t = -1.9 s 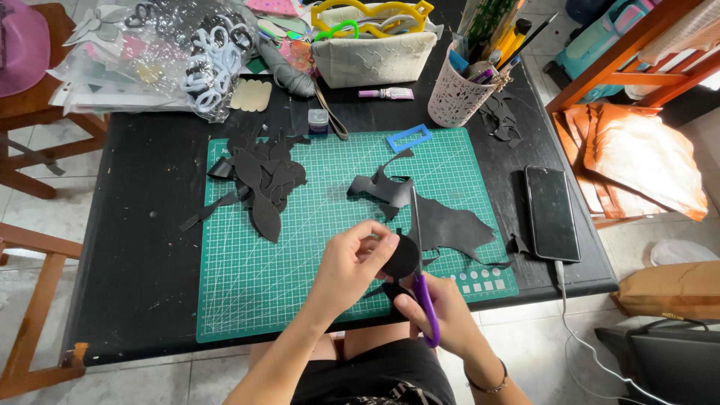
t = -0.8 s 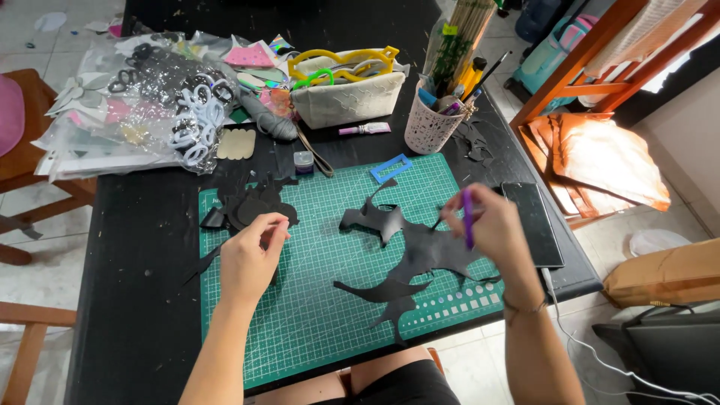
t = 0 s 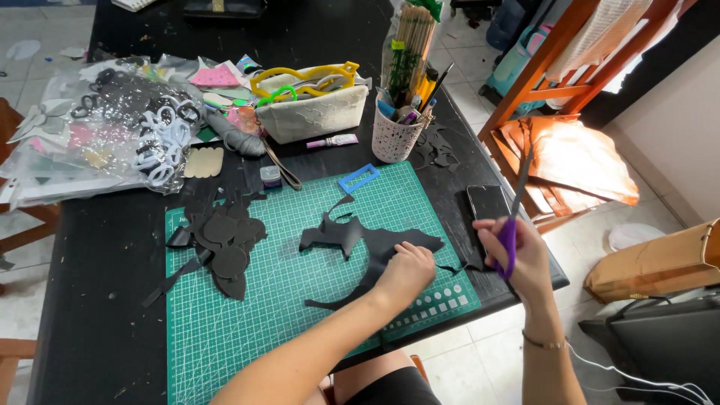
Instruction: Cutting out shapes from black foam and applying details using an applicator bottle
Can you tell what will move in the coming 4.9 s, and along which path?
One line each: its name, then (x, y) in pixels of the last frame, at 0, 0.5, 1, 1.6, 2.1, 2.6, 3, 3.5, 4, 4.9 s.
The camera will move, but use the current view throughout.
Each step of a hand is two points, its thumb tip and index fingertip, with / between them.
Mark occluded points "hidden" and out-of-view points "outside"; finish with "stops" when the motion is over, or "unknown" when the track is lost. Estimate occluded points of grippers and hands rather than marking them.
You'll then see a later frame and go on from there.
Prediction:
purple-handled scissors: (512, 223) (441, 255) (397, 220) (386, 213) (431, 286) (429, 327) (400, 340) (401, 337) (406, 327) (409, 263)
large jagged black foam sheet: (382, 247) (374, 251) (362, 263) (356, 274) (360, 268) (350, 280) (348, 284) (346, 283) (353, 281) (323, 261)
left hand: (413, 264)/(415, 251) (357, 255)/(355, 240) (319, 259)/(302, 251) (367, 275)/(364, 287) (377, 282)/(383, 276) (377, 278)/(391, 266) (381, 284)/(393, 285) (382, 284)/(349, 336) (388, 282)/(365, 335) (356, 276)/(346, 294)
right hand: (481, 234)/(494, 233) (408, 270)/(425, 267) (382, 252)/(395, 240) (370, 235)/(377, 223) (394, 303)/(418, 302) (417, 356)/(404, 350) (385, 372)/(388, 364) (384, 362)/(391, 367) (388, 347)/(396, 356) (400, 286)/(416, 281)

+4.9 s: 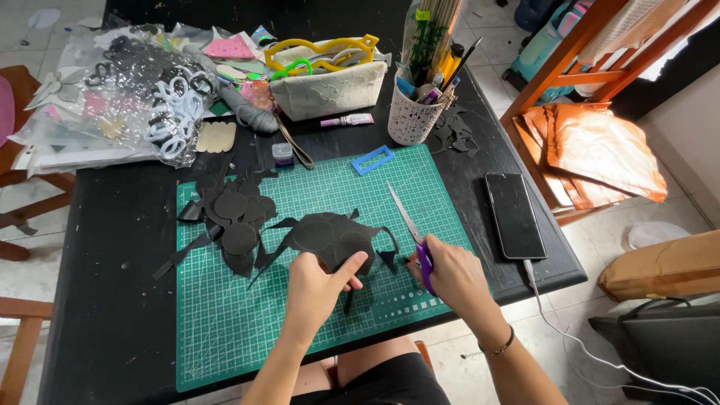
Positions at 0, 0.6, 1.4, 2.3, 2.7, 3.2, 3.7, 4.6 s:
purple-handled scissors: (420, 245) (479, 136) (404, 316) (404, 319) (404, 320) (415, 314) stops
large jagged black foam sheet: (331, 239) (359, 246) (365, 244) (367, 249) (372, 258) (365, 246) (364, 258) (362, 258)
left hand: (364, 256)/(354, 273) (368, 273)/(363, 248) (374, 277)/(356, 268) (377, 282)/(353, 278) (376, 276)/(375, 258) (396, 276)/(354, 307) (397, 285)/(384, 313) (390, 289)/(347, 322)
right hand: (409, 268)/(426, 263) (460, 151)/(465, 157) (407, 363)/(407, 348) (398, 362)/(407, 347) (400, 363)/(408, 350) (413, 351)/(403, 346) (414, 353)/(393, 342) (417, 355)/(404, 351)

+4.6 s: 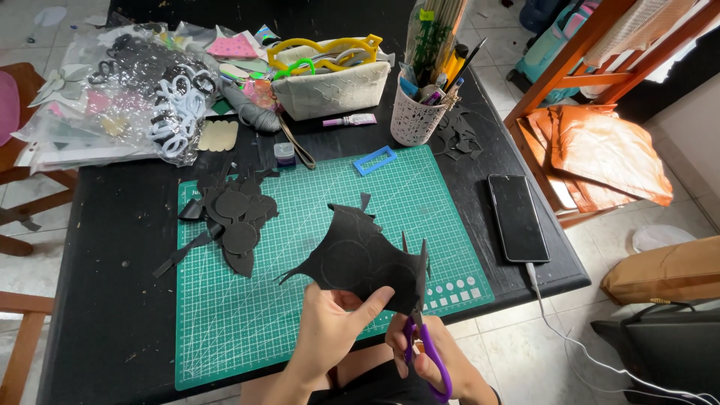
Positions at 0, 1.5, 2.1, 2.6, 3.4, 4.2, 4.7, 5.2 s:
large jagged black foam sheet: (362, 259) (367, 254) (371, 253) (371, 254) (374, 260) (378, 267) (383, 275) (381, 275)
left hand: (391, 290)/(347, 323) (385, 288)/(357, 294) (385, 288)/(368, 275) (382, 290)/(362, 280) (381, 298)/(377, 265) (377, 308)/(382, 272) (377, 317)/(381, 283) (374, 314)/(386, 260)
right hand: (417, 358)/(404, 353) (419, 361)/(410, 358) (421, 363)/(406, 355) (418, 363)/(416, 361) (428, 368)/(428, 362) (431, 372)/(436, 357) (437, 374)/(435, 354) (438, 370)/(445, 351)

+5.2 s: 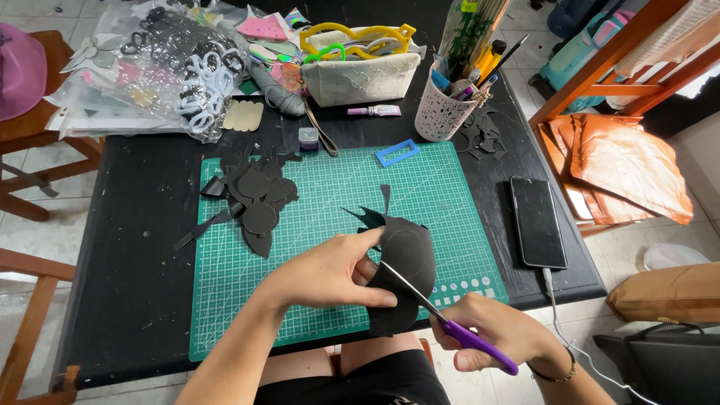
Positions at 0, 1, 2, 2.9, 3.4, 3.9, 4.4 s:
purple-handled scissors: (442, 318) (445, 319) (427, 342) (428, 347) (429, 342) (424, 330) (426, 331)
left hand: (394, 305)/(408, 253) (398, 308)/(391, 267) (407, 301)/(397, 249) (408, 306)/(399, 245) (403, 264)/(410, 239) (412, 284)/(420, 251) (406, 290)/(391, 250)
right hand: (456, 367)/(459, 349) (460, 369)/(468, 341) (425, 368)/(413, 362) (418, 372)/(409, 365) (425, 368)/(417, 369) (429, 359)/(409, 354) (428, 359)/(413, 356)

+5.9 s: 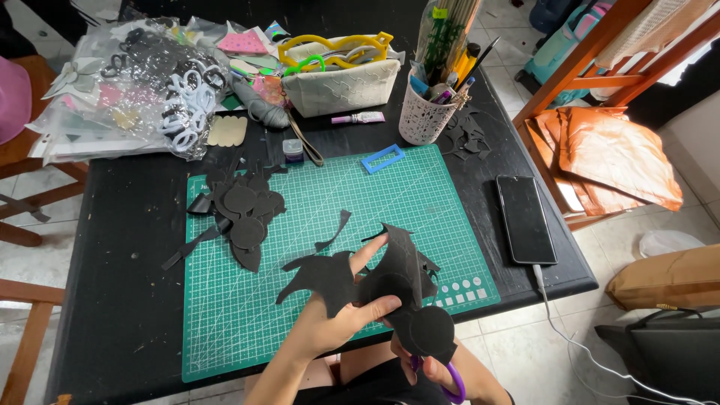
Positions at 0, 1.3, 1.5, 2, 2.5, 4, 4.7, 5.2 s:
purple-handled scissors: (433, 360) (416, 350) (413, 346) (414, 328) (416, 323) (424, 322) (434, 325) (436, 319)
left hand: (395, 299)/(384, 235) (379, 275)/(379, 275) (385, 284)/(377, 242) (390, 290)/(391, 285) (385, 290)/(373, 236) (391, 304)/(358, 292) (389, 306)/(340, 283) (390, 311)/(368, 290)
right hand: (424, 360)/(405, 359) (392, 354)/(392, 373) (392, 355)/(386, 366) (411, 360)/(395, 377) (415, 358)/(384, 345) (438, 369)/(431, 359) (450, 369)/(453, 355) (450, 363)/(453, 344)

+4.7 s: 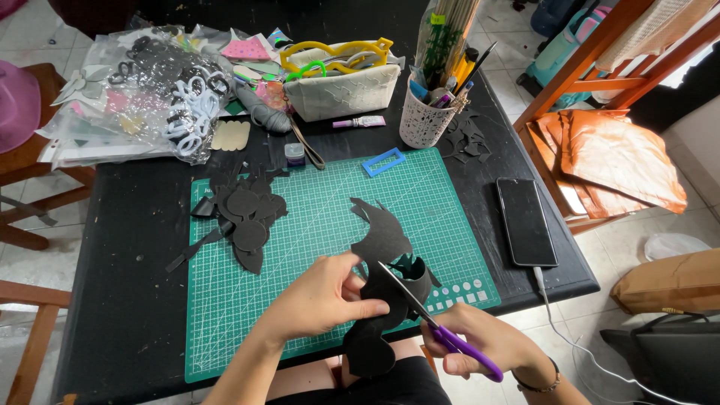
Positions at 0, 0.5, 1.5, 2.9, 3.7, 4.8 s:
purple-handled scissors: (433, 325) (435, 320) (434, 316) (435, 320) (432, 316) (418, 248)
large jagged black foam sheet: (385, 283) (385, 287) (393, 288) (392, 295) (379, 300) (361, 274)
left hand: (390, 307)/(341, 284) (390, 312)/(369, 291) (390, 288)/(397, 255) (386, 304)/(397, 242) (379, 300)/(389, 235) (353, 263)/(351, 223)
right hand: (449, 369)/(452, 356) (450, 363)/(453, 345) (442, 359)/(450, 345) (449, 366)/(458, 345) (441, 360)/(452, 346) (400, 271)/(418, 276)

